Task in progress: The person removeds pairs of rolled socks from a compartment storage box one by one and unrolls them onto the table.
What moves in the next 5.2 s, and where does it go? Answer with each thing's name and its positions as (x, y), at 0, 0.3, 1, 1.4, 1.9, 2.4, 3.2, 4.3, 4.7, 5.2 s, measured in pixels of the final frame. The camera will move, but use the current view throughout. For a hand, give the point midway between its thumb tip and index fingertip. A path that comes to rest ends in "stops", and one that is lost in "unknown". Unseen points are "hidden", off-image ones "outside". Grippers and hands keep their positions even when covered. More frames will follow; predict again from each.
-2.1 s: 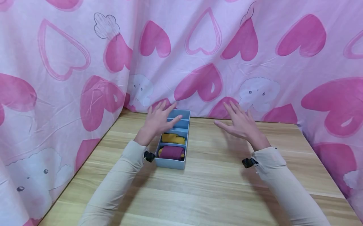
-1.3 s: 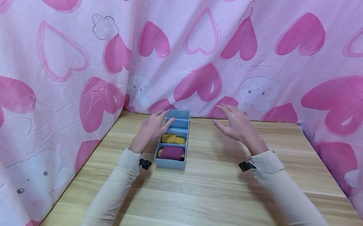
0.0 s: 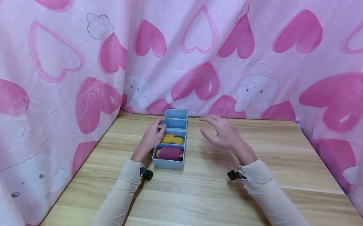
right hand: (201, 126) (196, 129) (185, 139) (180, 145) (176, 150) (173, 153) (171, 156) stops

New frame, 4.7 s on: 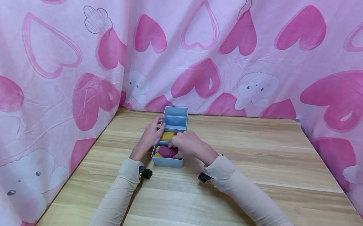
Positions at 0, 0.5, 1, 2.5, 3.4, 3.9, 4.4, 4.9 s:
purple sock with yellow toe and heel: (167, 151) (168, 150) (168, 149) (174, 142) (186, 138) (197, 142) (202, 145) (205, 145)
left hand: (165, 120) (165, 121) (165, 121) (165, 121) (165, 120) (165, 120) (166, 120) (199, 144)
right hand: (170, 155) (173, 155) (171, 151) (177, 143) (189, 139) (199, 142) (204, 146) (205, 146)

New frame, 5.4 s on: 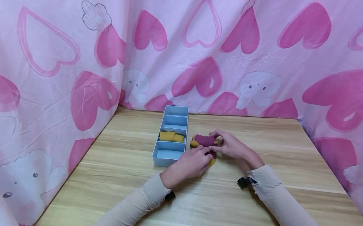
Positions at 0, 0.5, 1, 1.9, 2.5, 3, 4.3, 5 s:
left hand: (211, 164) (212, 165) (214, 166) (216, 169) stops
right hand: (209, 144) (209, 141) (209, 139) (210, 138) (209, 138) (209, 135) (211, 129) (210, 127)

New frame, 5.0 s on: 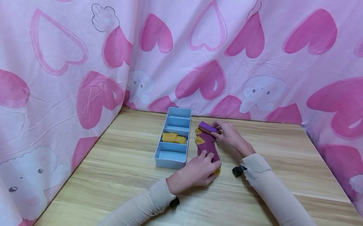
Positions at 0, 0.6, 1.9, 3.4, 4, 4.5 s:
left hand: (219, 173) (220, 174) (218, 170) (219, 169) (221, 170) (220, 152)
right hand: (212, 130) (213, 127) (218, 124) (218, 127) (212, 138) (214, 140)

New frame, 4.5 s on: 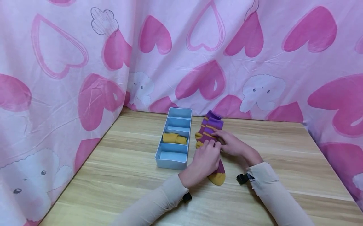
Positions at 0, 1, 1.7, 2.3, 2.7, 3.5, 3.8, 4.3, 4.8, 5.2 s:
purple sock with yellow toe and heel: (210, 137) (215, 156) (217, 149) (219, 149) (220, 149) (226, 148) (226, 148) (226, 148) (227, 140) (227, 140)
left hand: (220, 152) (213, 145) (208, 149) (207, 148) (207, 150) (206, 152) (206, 152) (207, 152) (211, 143) (205, 136)
right hand: (214, 139) (216, 139) (222, 140) (225, 140) (227, 139) (230, 138) (230, 138) (229, 138) (222, 132) (212, 132)

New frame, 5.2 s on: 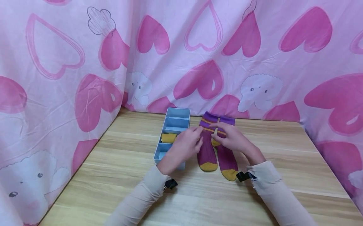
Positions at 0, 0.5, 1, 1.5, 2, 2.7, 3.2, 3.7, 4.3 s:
left hand: (204, 136) (183, 129) (170, 125) stops
right hand: (211, 132) (199, 133) (187, 136) (181, 137) (175, 139) stops

